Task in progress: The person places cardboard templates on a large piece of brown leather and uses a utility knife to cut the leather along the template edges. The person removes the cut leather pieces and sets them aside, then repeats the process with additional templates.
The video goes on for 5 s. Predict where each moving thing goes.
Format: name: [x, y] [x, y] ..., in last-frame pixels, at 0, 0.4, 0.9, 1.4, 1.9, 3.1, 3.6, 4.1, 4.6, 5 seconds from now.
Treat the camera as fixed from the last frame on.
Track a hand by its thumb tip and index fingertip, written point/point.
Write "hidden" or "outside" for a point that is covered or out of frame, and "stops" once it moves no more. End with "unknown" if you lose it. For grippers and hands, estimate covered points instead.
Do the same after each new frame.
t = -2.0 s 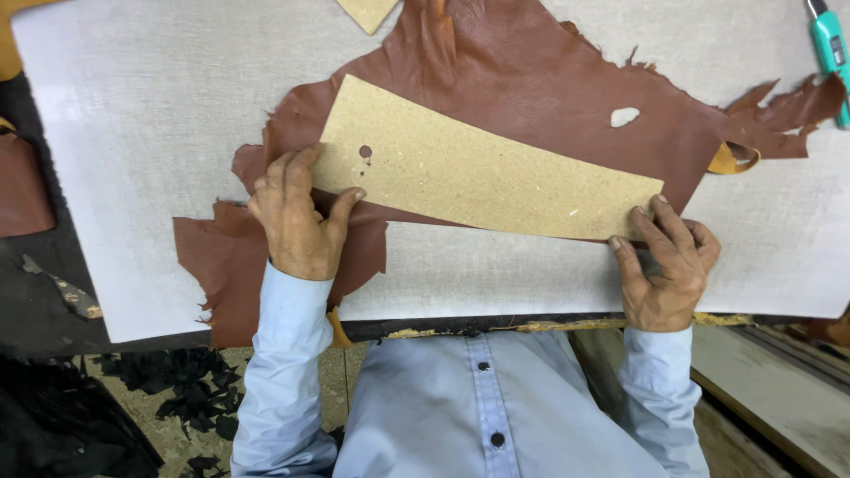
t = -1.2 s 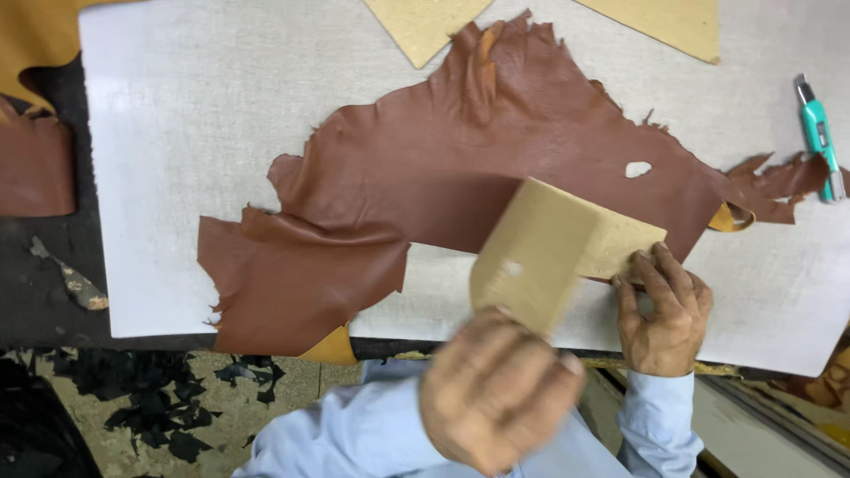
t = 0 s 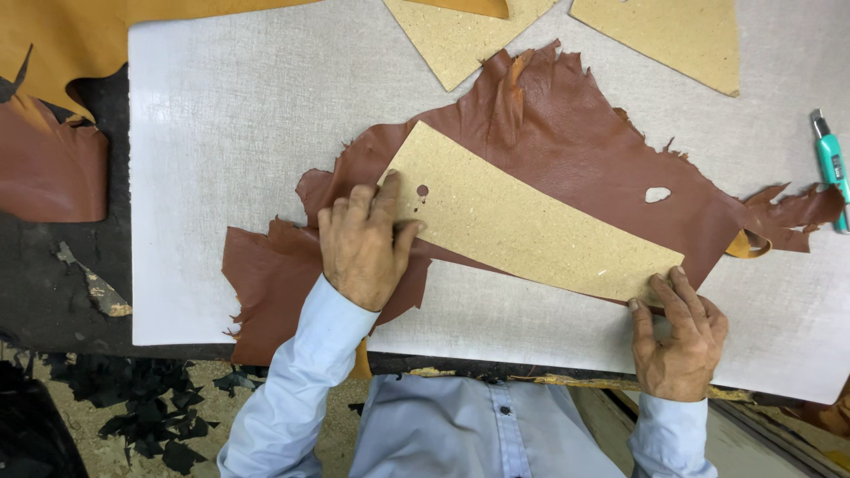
long curved cardboard template: [525, 228] [526, 229] [543, 234] stops
teal utility knife: [831, 166] [831, 166] [831, 166] [785, 138] [813, 199] [801, 222] outside [646, 173] [522, 158] [501, 177]
ragged brown leather hide with hole: [558, 153] [558, 153] [558, 153] [558, 153] [558, 153] [578, 135] [569, 135] [580, 151] stops
left hand: [417, 227]/[396, 179] [479, 241]/[430, 157] [459, 240]/[409, 154] [431, 225]/[390, 159] [441, 221]/[393, 150] [502, 226]/[453, 151] [490, 230]/[440, 154] [500, 233]/[440, 153] [504, 242]/[435, 158] [479, 241]/[422, 167]
right hand: [634, 307]/[656, 281] [632, 304]/[653, 277] [677, 321]/[698, 302] [764, 146]/[781, 128] [806, 201]/[829, 185] [797, 216]/[806, 212] outside [634, 174]/[648, 160] [445, 130]/[442, 113] [429, 153]/[435, 123]

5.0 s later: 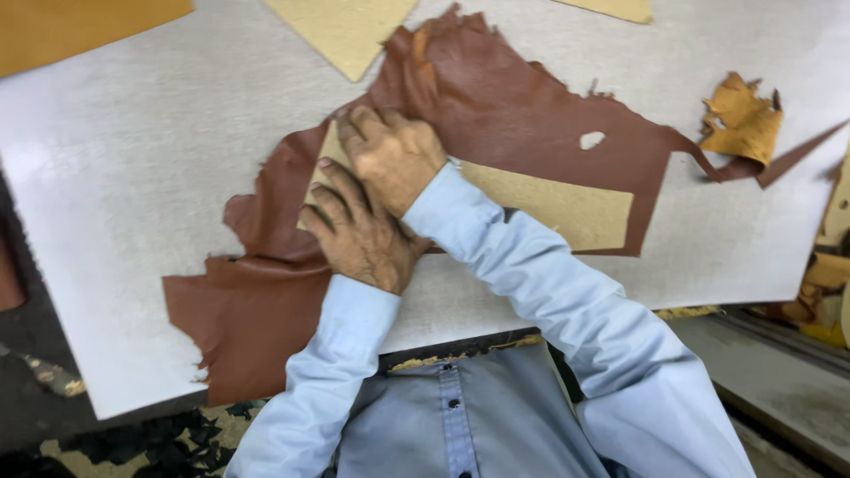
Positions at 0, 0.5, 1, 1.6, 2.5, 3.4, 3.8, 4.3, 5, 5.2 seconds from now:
teal utility knife: [432, 154] [692, 217] [658, 222] [621, 219] [599, 279] [397, 262] [440, 263] [511, 268] [687, 261] [746, 269]
left hand: [433, 220]/[355, 160] [421, 227]/[331, 157] [491, 230]/[482, 176] [531, 240]/[574, 202] [371, 202]/[394, 131] [422, 172]/[463, 165] [399, 171]/[462, 159] [400, 199]/[450, 164] [465, 219]/[534, 208] [460, 222]/[534, 205]
right hand: [354, 146]/[351, 113] [616, 200]/[606, 182] [643, 213]/[648, 197] [613, 212]/[620, 198] [577, 266]/[586, 256] [335, 257]/[324, 233] [378, 259]/[360, 230] [451, 264]/[438, 244] [608, 257]/[604, 254] [662, 263]/[654, 250]

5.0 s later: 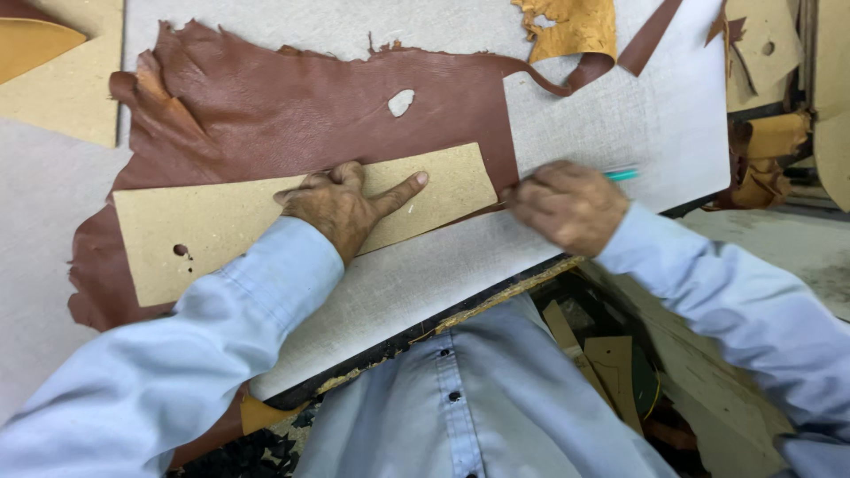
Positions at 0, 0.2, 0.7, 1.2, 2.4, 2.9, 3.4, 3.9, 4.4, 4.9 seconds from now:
long curved cardboard template: [299, 208] [299, 208] [299, 208] [299, 208] [311, 189] [354, 150] [536, 36] stops
teal utility knife: [600, 177] [660, 166] [388, 166] [173, 167] hidden hidden hidden hidden hidden hidden
curved brown leather panel: hidden hidden hidden hidden hidden [252, 203] [252, 203] [300, 199] [327, 194] [281, 220]
irregular brown leather offcut: hidden hidden hidden hidden [167, 379] [204, 344] [124, 397] [123, 389] [139, 394] [139, 394]
left hand: [352, 215]/[423, 175] [350, 219]/[423, 172] [324, 247]/[259, 215] [361, 241]/[321, 218] [210, 262]/[106, 257] [140, 294]/[131, 304] [257, 274]/[206, 269] [266, 230]/[237, 221] [305, 171]/[280, 151] [342, 195]/[301, 132]
right hand: [517, 200]/[511, 199] [572, 189]/[555, 178] [359, 179]/[339, 169] [218, 261]/[186, 273] [418, 207]/[418, 121] [462, 145]/[475, 114] [495, 139]/[522, 122] [413, 148]/[437, 129] [332, 248]/[338, 238] [352, 257]/[365, 246]

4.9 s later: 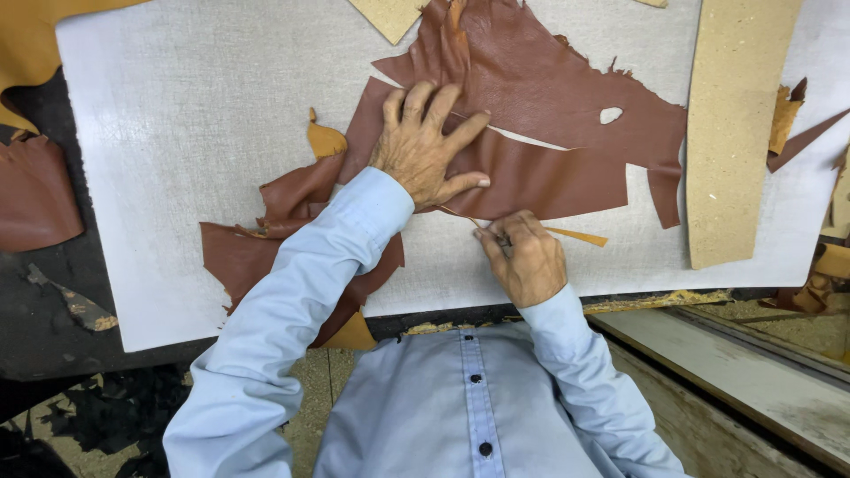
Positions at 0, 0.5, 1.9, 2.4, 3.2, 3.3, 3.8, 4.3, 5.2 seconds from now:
teal utility knife: hidden hidden [540, 280] [579, 299] [523, 333] hidden hidden hidden [694, 239]
curved brown leather panel: [502, 173] [502, 173] [502, 173] [502, 173] [502, 173] [502, 173] [502, 173] [502, 173] [539, 219]
curved tan suede panel: outside outside outside [114, 25] [479, 353] [469, 381] [528, 217] [480, 170] [523, 205]
left hand: [484, 180]/[480, 117] [489, 186]/[497, 112] [283, 29]/outside [268, 15]/outside [435, 365]/[457, 358] [434, 388]/[450, 374] [397, 179]/[403, 161] [357, 144]/[331, 85] [396, 170]/[386, 149]
right hand: [478, 232]/[495, 227] [473, 238]/[483, 235] [511, 267]/[518, 239] [543, 267]/[565, 237] [468, 343]/[466, 304] [464, 345]/[460, 316] [596, 259]/[601, 237] [557, 209]/[565, 183] [659, 223]/[668, 211]

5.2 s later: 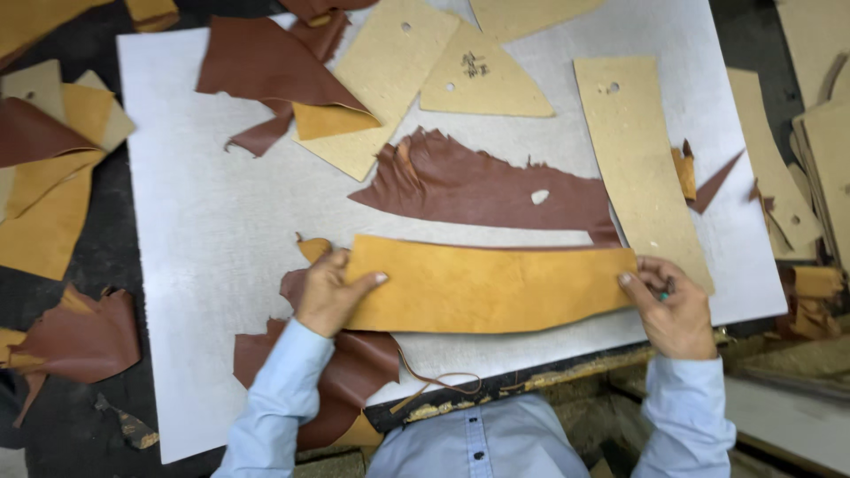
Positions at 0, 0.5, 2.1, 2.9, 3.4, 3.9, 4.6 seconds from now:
teal utility knife: [663, 289] [537, 296] outside [359, 310] [388, 274] hidden hidden
curved brown leather panel: [498, 295] [459, 308] [115, 2] hidden hidden hidden hidden
irregular brown leather offcut: [339, 372] [339, 372] hidden [292, 377] [269, 377] [432, 227] [450, 222]
curved tan suede panel: [491, 285] [445, 293] outside hidden hidden hidden hidden
left hand: [382, 276]/[373, 261] [403, 270]/[391, 279] [401, 257]/[381, 246] [303, 339]/[248, 308] [240, 378]/[225, 388] [405, 191]/[383, 140] [319, 315]/[305, 313]
right hand: [625, 280]/[632, 268] [512, 290]/[519, 259] outside [341, 318]/[355, 294] [358, 279]/[370, 274] [651, 196]/[656, 205] [572, 284]/[594, 273]

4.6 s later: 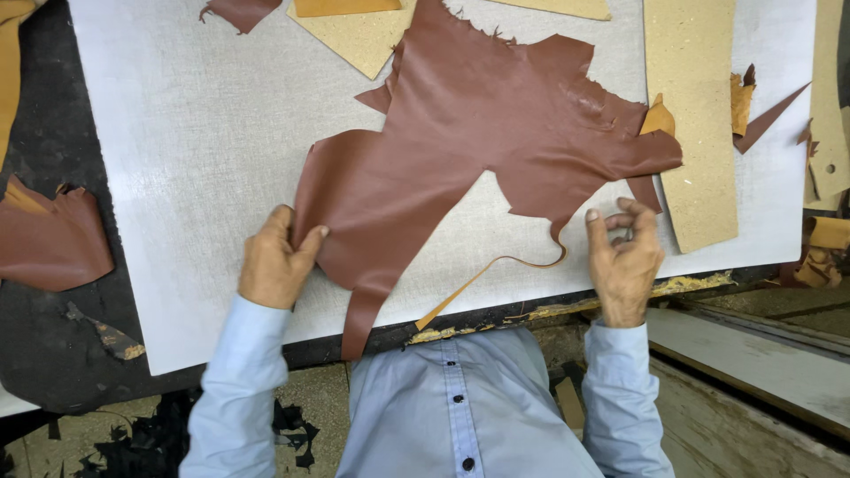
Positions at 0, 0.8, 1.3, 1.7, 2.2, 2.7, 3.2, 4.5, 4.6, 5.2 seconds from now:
teal utility knife: hidden hidden hidden hidden [601, 266] [560, 316] [556, 229] [576, 223] [590, 215] [484, 358]
irregular brown leather offcut: [478, 133] [430, 193] [430, 216] [442, 209] [431, 207] [443, 205] [433, 204] stops
left hand: [318, 230]/[301, 227] [262, 203]/[246, 200] [304, 224]/[253, 191] [450, 258]/[401, 185] [532, 294]/[521, 199] [437, 239]/[410, 176] [479, 219]/[472, 164] [431, 247]/[387, 183] [412, 251]/[359, 190] [389, 301]/[327, 249]
right hand: [594, 215]/[618, 205] [599, 274]/[609, 278] [555, 213]/[580, 199] [521, 160]/[544, 161] [570, 239]/[585, 231] [496, 278]/[505, 255] [531, 225]/[525, 223] [478, 187]/[501, 138] [489, 175]/[516, 125] [450, 359]/[442, 356]

